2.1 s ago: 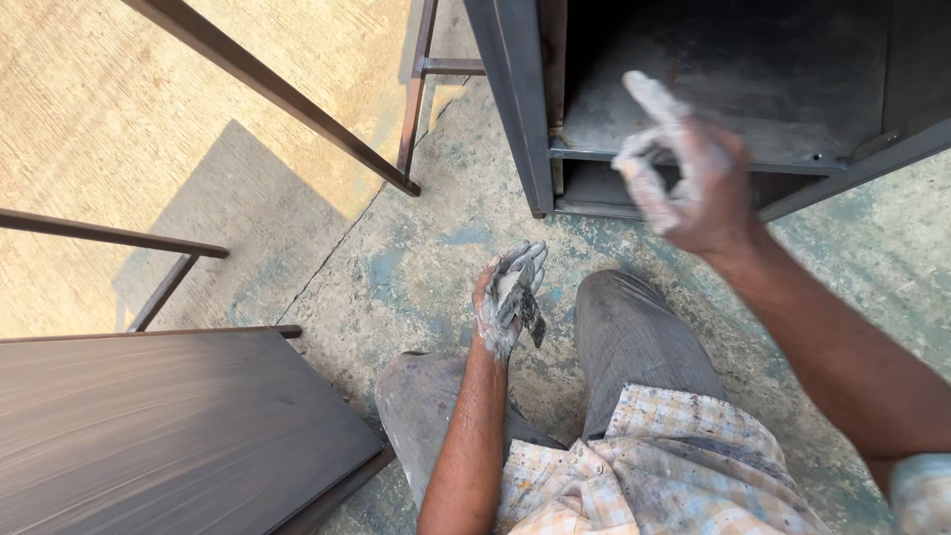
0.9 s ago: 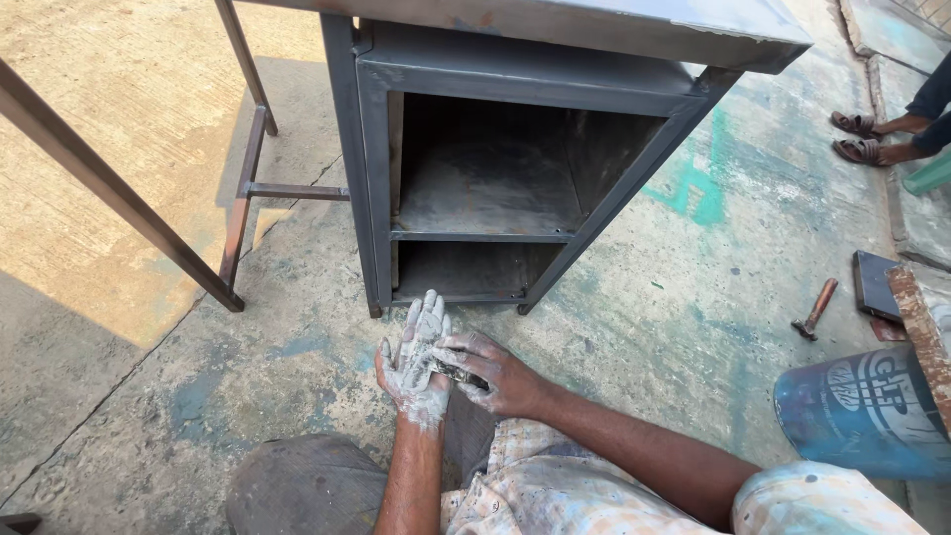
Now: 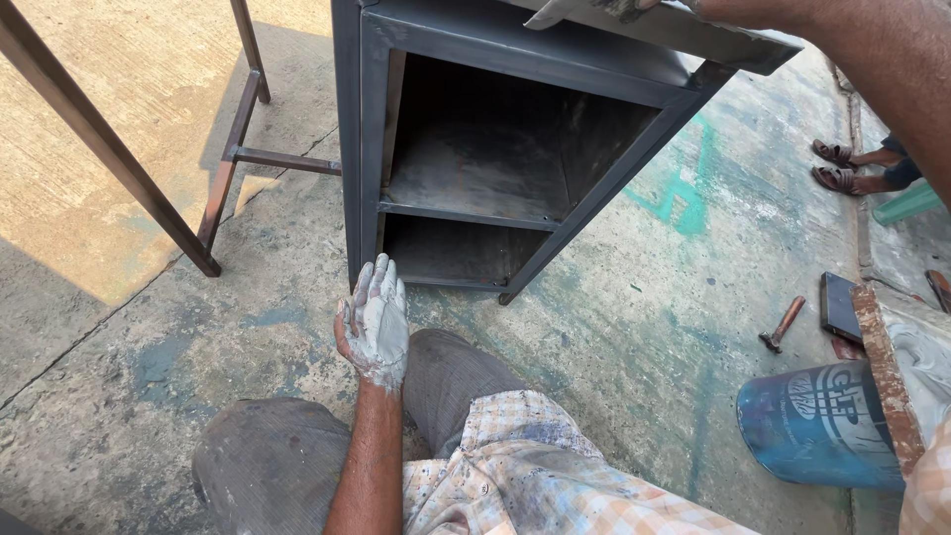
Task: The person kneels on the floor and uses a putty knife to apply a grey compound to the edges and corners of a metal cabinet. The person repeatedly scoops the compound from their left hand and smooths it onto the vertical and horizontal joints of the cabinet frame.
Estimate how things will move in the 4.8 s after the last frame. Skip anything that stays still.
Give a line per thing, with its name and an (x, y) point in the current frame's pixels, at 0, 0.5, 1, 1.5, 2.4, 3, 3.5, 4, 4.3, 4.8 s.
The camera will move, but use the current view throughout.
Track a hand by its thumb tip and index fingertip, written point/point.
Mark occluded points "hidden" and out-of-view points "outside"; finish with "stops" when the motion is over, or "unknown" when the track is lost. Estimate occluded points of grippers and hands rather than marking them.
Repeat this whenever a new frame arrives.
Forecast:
wide-blade putty knife: (591, 9) (804, 47) (758, 37) (491, 297) (364, 296) (395, 325) (460, 104) (437, 65) (438, 88) (515, 100)
left hand: (338, 302)/(370, 263) (341, 300)/(371, 262) (340, 302)/(369, 265) (423, 308)/(436, 284) (293, 297)/(339, 251) (335, 279)/(355, 269) (311, 296)/(330, 283) (308, 298)/(325, 287) (307, 297)/(328, 287) (311, 295)/(333, 287)
right hand: outside (861, 53)/(879, 47) (852, 133)/(861, 131) (501, 317)/(491, 302) (401, 340)/(358, 307) (406, 325)/(381, 302) (435, 175)/(446, 100) (400, 128)/(422, 66) (406, 154)/(425, 82) (476, 164)/(507, 102)

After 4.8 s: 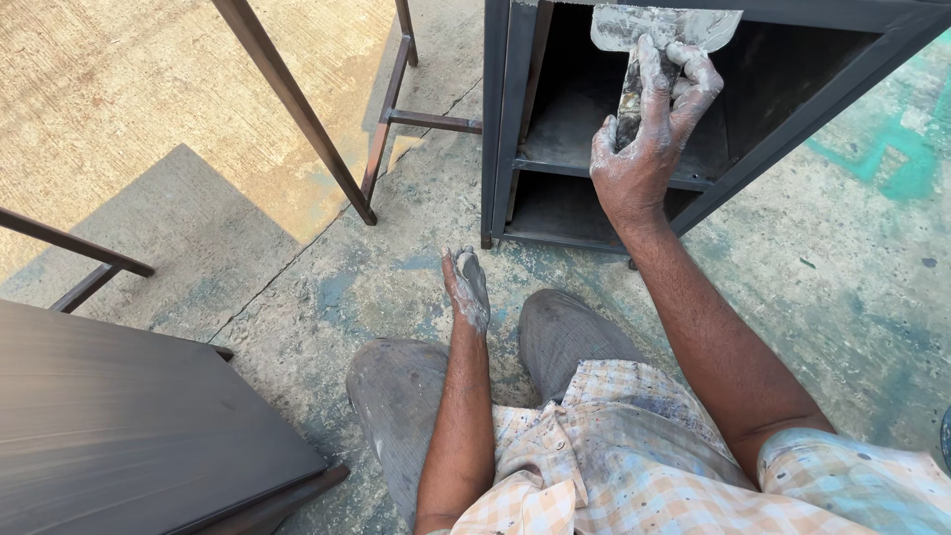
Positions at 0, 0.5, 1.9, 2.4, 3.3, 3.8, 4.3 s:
wide-blade putty knife: (654, 51) (642, 51) (826, 73) (767, 49) (491, 289) (510, 296) (520, 64)
left hand: (443, 254)/(463, 248) (442, 257)/(460, 251) (451, 256)/(473, 252) (450, 258)/(470, 251) (432, 258)/(469, 221) (462, 249)/(476, 230) (437, 245)/(448, 234)
right hand: (604, 126)/(643, 54) (597, 117)/(639, 49) (772, 116)/(845, 62) (719, 96)/(788, 44) (523, 325)/(489, 284) (519, 295)/(505, 282) (560, 98)/(522, 85)

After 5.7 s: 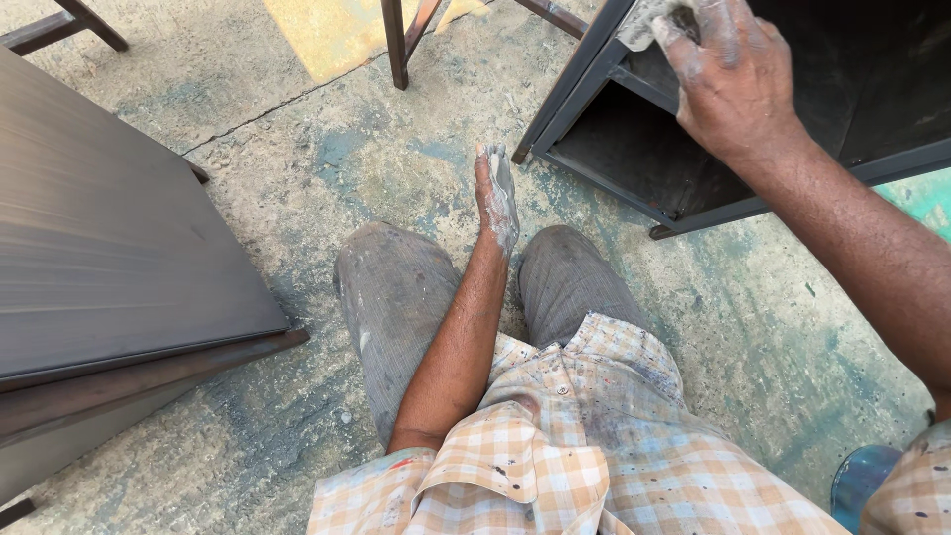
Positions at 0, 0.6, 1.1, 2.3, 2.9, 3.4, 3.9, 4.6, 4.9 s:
wide-blade putty knife: (664, 18) (637, 63) (549, 215) (626, 128) (661, 166) (694, 197) (732, 214) (626, 155) outside
left hand: (478, 151)/(487, 146) (479, 147)/(493, 142) (493, 153)/(528, 132) (475, 176)/(477, 178) (475, 184)/(482, 180) (480, 185)/(489, 184) (523, 192)/(543, 192) (461, 154)/(510, 109) (480, 149)/(510, 122)
right hand: (701, 59)/(677, 32) (661, 111)/(644, 87) (584, 241)/(570, 210) (586, 157)/(633, 136) (620, 192)/(675, 179) (654, 224)/(712, 215) (685, 226)/(755, 231) (632, 217)/(622, 168) (732, 15)/outside

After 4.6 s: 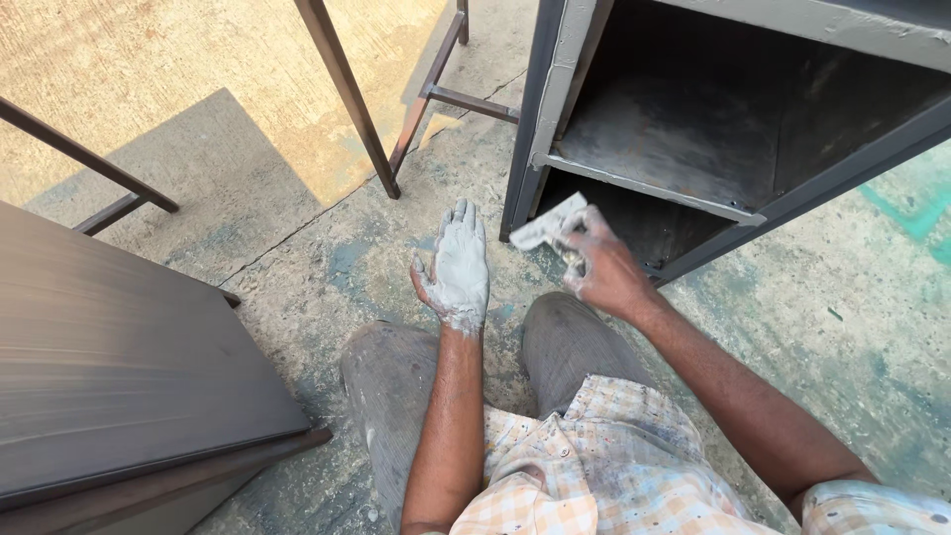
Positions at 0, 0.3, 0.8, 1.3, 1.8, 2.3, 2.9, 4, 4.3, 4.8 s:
wide-blade putty knife: (557, 229) (615, 50) (607, 6) (495, 258) (615, 85) (582, 103) (649, 136) (739, 68) (815, 89) (580, 299)
left hand: (412, 258)/(450, 209) (435, 246)/(461, 215) (438, 243)/(462, 216) (439, 242)/(491, 213) (425, 242)/(462, 209) (442, 240)/(480, 213) (429, 252)/(469, 213) (447, 247)/(477, 218) (455, 245)/(485, 219) (516, 262)/(568, 236)
right hand: (576, 282)/(557, 240) (577, 121)/(603, 54) (571, 84)/(597, 10) (511, 302)/(498, 256) (576, 156)/(611, 88) (559, 176)/(574, 117) (632, 200)/(643, 146) (721, 151)/(735, 91) (791, 177)/(805, 121) (599, 343)/(579, 299)

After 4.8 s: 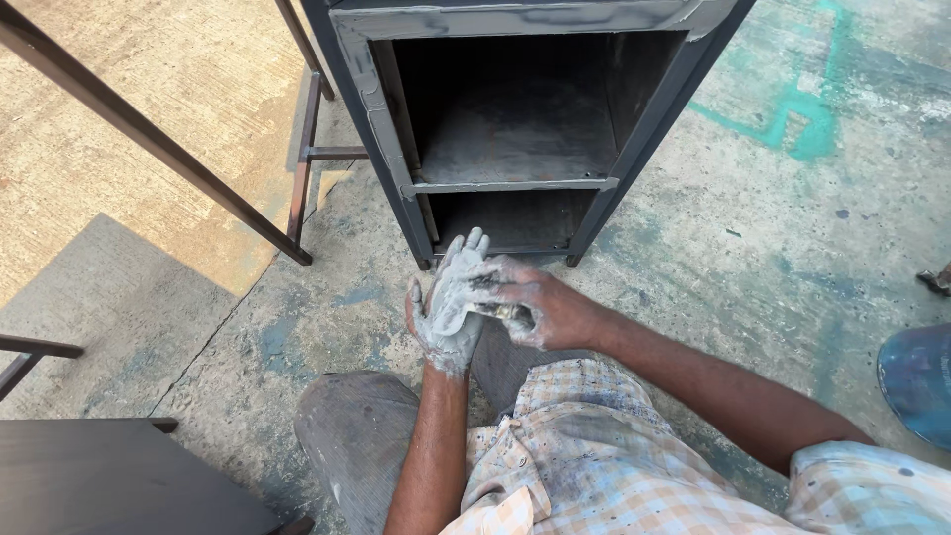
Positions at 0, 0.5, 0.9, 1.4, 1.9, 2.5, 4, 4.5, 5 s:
wide-blade putty knife: (478, 297) (658, 119) (681, 75) (711, 53) (619, 136) (690, 113) (719, 30) (315, 99) (461, 178)
left hand: (408, 284)/(454, 242) (403, 290)/(438, 244) (407, 285)/(435, 250) (410, 284)/(437, 248) (420, 284)/(447, 246) (395, 285)/(430, 239) (355, 304)/(384, 262) (338, 315)/(368, 271) (327, 317)/(364, 254)
right hand: (509, 332)/(477, 298) (640, 177)/(661, 121) (655, 116)/(694, 75) (660, 117)/(711, 63) (598, 191)/(617, 151) (688, 177)/(696, 114) (695, 71)/(723, 25) (345, 154)/(335, 116) (500, 203)/(486, 212)

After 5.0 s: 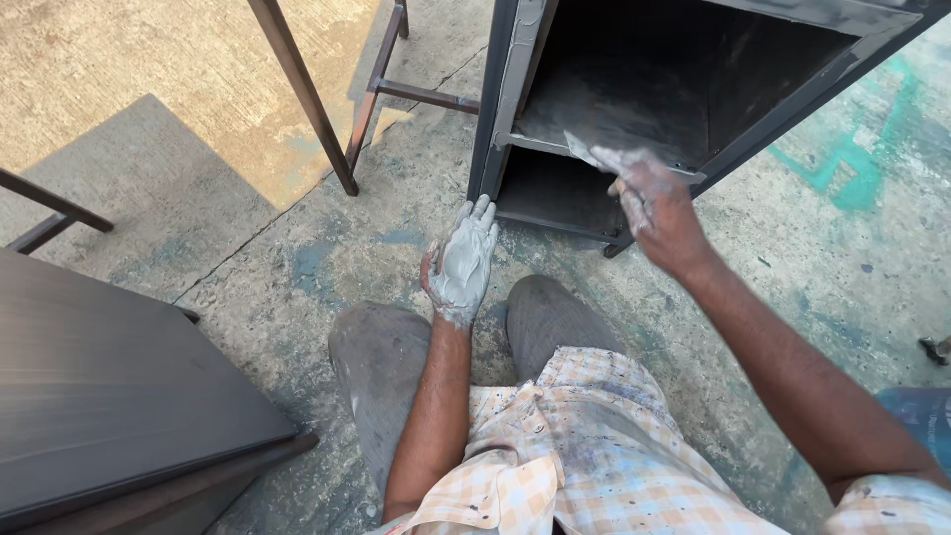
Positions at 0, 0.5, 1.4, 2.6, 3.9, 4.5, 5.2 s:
wide-blade putty knife: (597, 158) (726, 31) (574, 319) (563, 289) (853, 130) (787, 173) (742, 227)
left hand: (426, 256)/(467, 208) (470, 252)/(503, 214) (555, 261)/(547, 259) (515, 253)/(558, 224) (535, 261)/(539, 259) (529, 261)/(534, 259) (558, 269)/(564, 260)
right hand: (629, 192)/(611, 197) (807, 50)/(792, 28) (596, 334)/(573, 317) (583, 349)/(576, 301) (887, 176)/(859, 156) (816, 207)/(791, 191) (752, 251)/(730, 236)

